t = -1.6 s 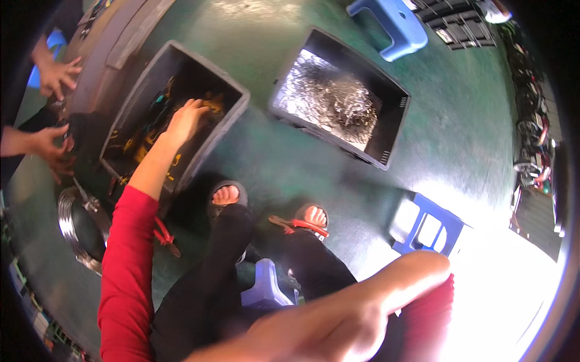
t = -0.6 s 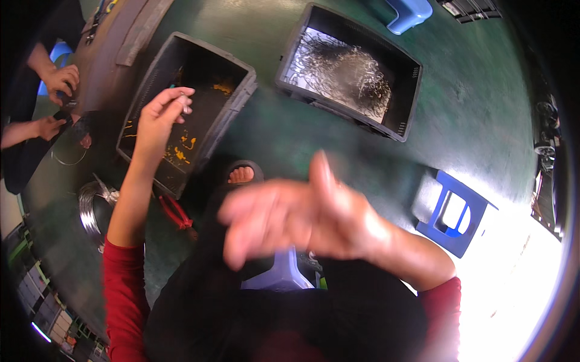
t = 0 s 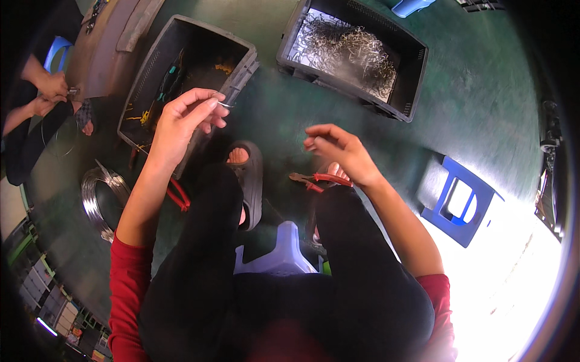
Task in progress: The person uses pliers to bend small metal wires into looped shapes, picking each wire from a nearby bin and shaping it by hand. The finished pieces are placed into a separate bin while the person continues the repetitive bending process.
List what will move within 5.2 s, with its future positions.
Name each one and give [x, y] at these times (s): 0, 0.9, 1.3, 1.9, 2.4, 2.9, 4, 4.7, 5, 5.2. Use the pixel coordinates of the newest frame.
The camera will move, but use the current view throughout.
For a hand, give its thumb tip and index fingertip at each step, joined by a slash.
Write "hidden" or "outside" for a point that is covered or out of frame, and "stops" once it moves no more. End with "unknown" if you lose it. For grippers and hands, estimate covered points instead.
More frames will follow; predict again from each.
red-handled pliers: [315, 180] [309, 153] [295, 164] [289, 169] [293, 174] [301, 183] [296, 185] [296, 184] [304, 182] [308, 178]
short silver wire piece: [225, 105] [208, 103] [218, 131] [213, 141] [218, 146] [233, 160] [232, 162] [231, 160] hidden hidden
left hand: [211, 104]/[220, 99] [188, 106]/[204, 107] [198, 131]/[215, 135] [194, 146]/[210, 151] [199, 150]/[217, 149] [203, 171]/[225, 162] [211, 170]/[227, 166] [210, 167]/[226, 165] [216, 163]/[227, 162] [224, 162]/[236, 161]
right hand: [316, 141]/[307, 134] [290, 176]/[289, 156] [265, 189]/[260, 168] [259, 201]/[253, 173] [255, 200]/[255, 183] [261, 202]/[261, 190] [261, 205]/[258, 189] [261, 205]/[258, 187] [263, 195]/[266, 184] [273, 196]/[279, 185]

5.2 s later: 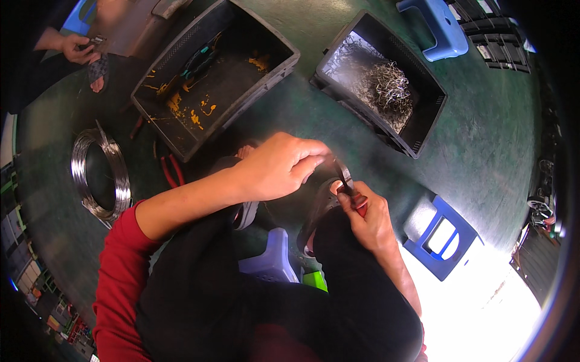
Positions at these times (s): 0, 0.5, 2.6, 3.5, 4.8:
red-handled pliers: [350, 189] [356, 186] hidden [370, 170] [362, 185]
short silver wire piece: hidden hidden [360, 124] [346, 130] [334, 149]
left hand: [318, 158]/[324, 159] [328, 160]/[334, 162] [347, 120]/[341, 152] [340, 128]/[341, 130] [329, 151]/[344, 153]

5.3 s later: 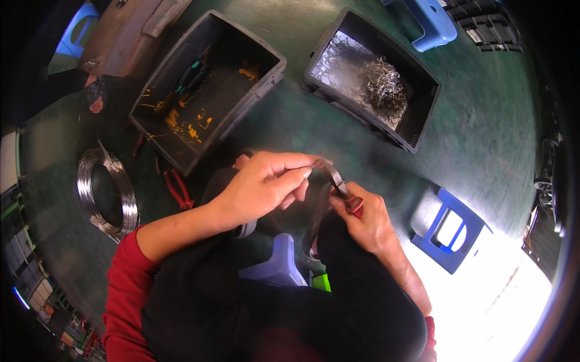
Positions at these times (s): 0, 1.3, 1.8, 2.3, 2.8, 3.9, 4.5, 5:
red-handled pliers: [345, 193] [332, 173] [342, 170] [340, 169] [338, 175] [327, 172] [333, 171] [338, 169]
short silver wire piece: [317, 163] [293, 132] [309, 134] [309, 139] [309, 144] [304, 138] [310, 140] [315, 137]
left hand: [305, 171]/[327, 164] [288, 132]/[303, 130] [299, 144]/[305, 134] [297, 147]/[302, 137] [295, 136]/[297, 162] [290, 132]/[290, 160] [295, 144]/[299, 168] [299, 141]/[308, 162]
right hand: [331, 203]/[340, 197] [324, 188]/[329, 171] [338, 183]/[345, 162] [341, 182]/[348, 160] [328, 184]/[337, 178] [317, 183]/[322, 164] [326, 178]/[328, 162] [333, 175]/[335, 157]

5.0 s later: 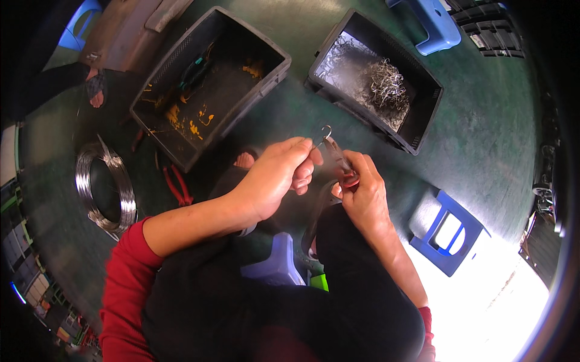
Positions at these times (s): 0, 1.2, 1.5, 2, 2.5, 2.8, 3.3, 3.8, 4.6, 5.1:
red-handled pliers: [345, 170] [348, 172] [353, 171] [353, 180] [348, 183] [346, 183] [341, 179] [330, 176] [339, 179] [336, 186]
short silver wire piece: [324, 138] [306, 138] [311, 128] [335, 125] [330, 127] [329, 127] [314, 139] [300, 140] [310, 141] [307, 149]
left hand: [309, 141]/[319, 163] [294, 121]/[298, 121] [297, 125]/[303, 119] [314, 146]/[329, 135] [313, 154]/[325, 141] [312, 152]/[322, 140] [312, 123]/[317, 121] [311, 125]/[313, 128] [317, 129]/[324, 131] [312, 134]/[326, 136]
right hand: [340, 176]/[342, 159] [342, 188]/[344, 169] [342, 185]/[340, 170] [343, 195]/[336, 183] [337, 199]/[329, 188] [335, 199]/[326, 191] [334, 194]/[336, 179] [326, 192]/[329, 175] [330, 189]/[334, 180] [326, 196]/[329, 189]

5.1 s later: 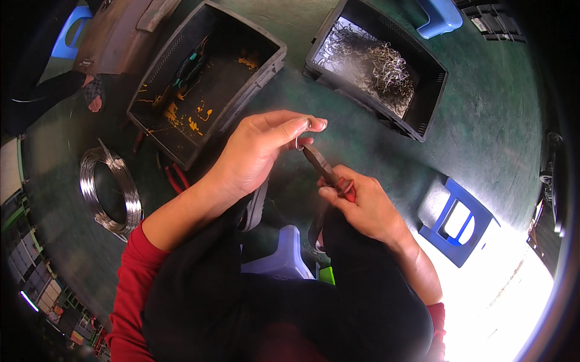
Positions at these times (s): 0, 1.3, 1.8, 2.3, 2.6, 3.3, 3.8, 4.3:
red-handled pliers: [333, 179] [366, 89] [336, 80] [326, 92] [330, 104] [338, 166] [342, 163] [334, 171]
short silver wire piece: hidden hidden hidden hidden hidden [258, 84] [305, 109] [291, 129]
left hand: [300, 122]/[318, 123] [191, 51]/[189, 42] [197, 29]/[201, 25] [207, 53]/[202, 54] [205, 45]/[204, 47] [244, 83]/[258, 81] [279, 104]/[297, 92] [272, 123]/[287, 120]
right hand: [323, 191]/[326, 183] [364, 77]/[347, 82] [328, 75]/[321, 80] [313, 89]/[310, 91] [317, 106]/[314, 104] [324, 194]/[321, 160] [334, 190]/[320, 168] [323, 197]/[313, 187]

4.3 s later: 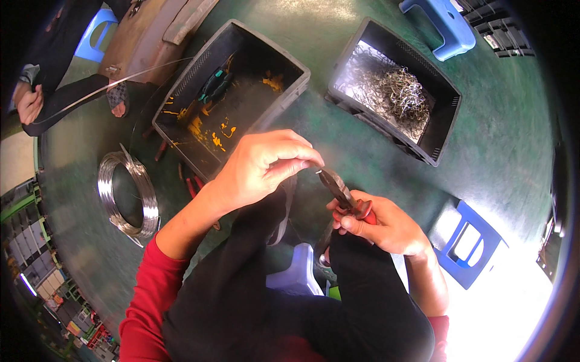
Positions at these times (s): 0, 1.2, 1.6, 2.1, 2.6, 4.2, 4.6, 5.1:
red-handled pliers: [349, 202] [353, 215] [355, 211] [354, 208] [350, 196] [347, 205] [354, 192] [352, 180]
short silver wire piece: [318, 168] [333, 187] [332, 184] [330, 181] [310, 153] [316, 160] [321, 154] [319, 152]
left hand: [304, 163]/[315, 161] [317, 186]/[325, 188] [319, 186]/[326, 186] [315, 186]/[323, 187] [306, 150]/[315, 150] [307, 155]/[317, 146] [307, 155]/[305, 177] [310, 156]/[297, 185]
right hand: [339, 222]/[332, 213] [338, 223]/[338, 215] [340, 221]/[344, 210] [338, 218]/[343, 205] [337, 209]/[338, 197] [336, 216]/[329, 215] [342, 204]/[343, 199] [357, 191]/[359, 174]

